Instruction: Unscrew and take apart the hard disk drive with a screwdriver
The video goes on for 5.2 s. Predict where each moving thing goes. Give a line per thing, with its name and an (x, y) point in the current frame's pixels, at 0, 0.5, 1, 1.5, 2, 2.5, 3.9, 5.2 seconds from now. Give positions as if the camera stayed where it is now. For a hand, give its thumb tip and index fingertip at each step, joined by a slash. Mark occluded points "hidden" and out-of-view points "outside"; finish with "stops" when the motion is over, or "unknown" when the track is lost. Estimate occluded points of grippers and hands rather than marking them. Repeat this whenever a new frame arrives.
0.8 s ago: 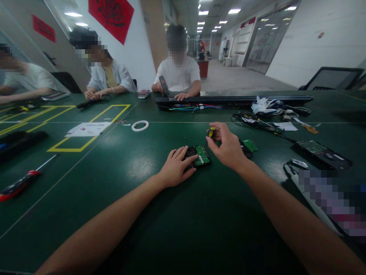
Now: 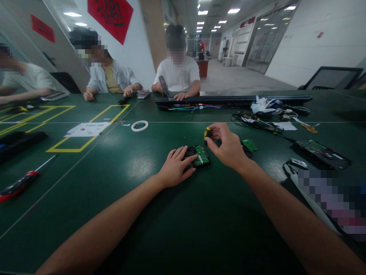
black and yellow screwdriver: (208, 134) (208, 135) (211, 134) (212, 134) (211, 134) (213, 133) (212, 133) (217, 134)

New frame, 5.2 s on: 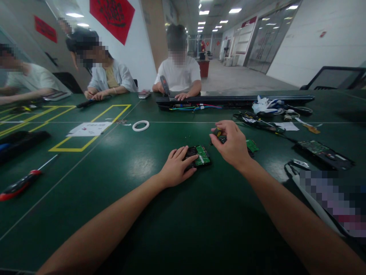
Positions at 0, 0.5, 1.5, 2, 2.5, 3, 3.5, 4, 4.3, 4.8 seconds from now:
black and yellow screwdriver: (218, 134) (215, 132) (213, 133) (214, 134) (212, 134) (213, 134) (214, 135) (226, 127) (204, 129) (193, 132)
right hand: (213, 135)/(215, 129) (213, 135)/(212, 128) (213, 136)/(212, 128) (212, 135)/(212, 128) (212, 137)/(210, 126) (211, 138)/(210, 126) (208, 139)/(212, 125) (220, 129)/(220, 122) (203, 131)/(202, 129) (190, 135)/(192, 133)

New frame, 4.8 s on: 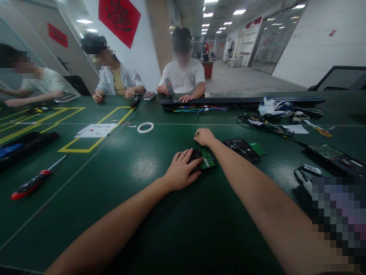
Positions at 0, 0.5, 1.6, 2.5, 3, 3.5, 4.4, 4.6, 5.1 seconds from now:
black and yellow screwdriver: (197, 134) (196, 134) (206, 146) (212, 163) (211, 162) (213, 162) (236, 145) (234, 143) (230, 140)
black hard disk drive with green circuit board: (202, 160) (202, 159) (202, 160) (201, 161) (201, 161) (201, 160) (202, 172) (206, 172) (207, 173)
left hand: (199, 173)/(203, 159) (199, 173)/(202, 159) (199, 173)/(203, 159) (199, 173)/(203, 159) (199, 173)/(202, 159) (199, 173)/(202, 159) (197, 163)/(192, 153) (188, 161)/(189, 152) (190, 169)/(204, 160)
right hand: (195, 137)/(197, 136) (194, 137)/(195, 135) (204, 148)/(205, 148) (212, 163)/(212, 162) (212, 163)/(212, 162) (213, 162)/(214, 163) (230, 150)/(230, 146) (229, 145)/(229, 143) (222, 141)/(224, 140)

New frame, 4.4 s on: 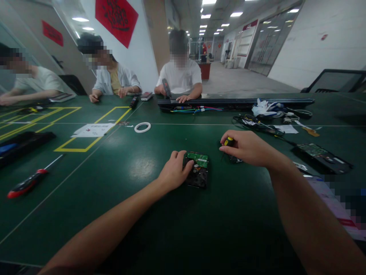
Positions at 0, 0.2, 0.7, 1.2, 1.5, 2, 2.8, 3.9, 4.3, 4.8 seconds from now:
black and yellow screwdriver: (228, 143) (226, 141) (222, 139) (221, 139) (221, 139) (221, 139) (220, 138) (218, 139) (216, 137) (213, 137)
left hand: (191, 161)/(187, 152) (184, 159)/(185, 150) (185, 167)/(199, 158) stops
right hand: (222, 147)/(222, 145) (221, 143)/(222, 141) (214, 139)/(216, 138) (213, 140)/(216, 139) (213, 140)/(216, 139) (213, 140)/(215, 139) (213, 140)/(213, 135) (214, 143)/(214, 128) (212, 142)/(212, 131) (213, 140)/(208, 129)

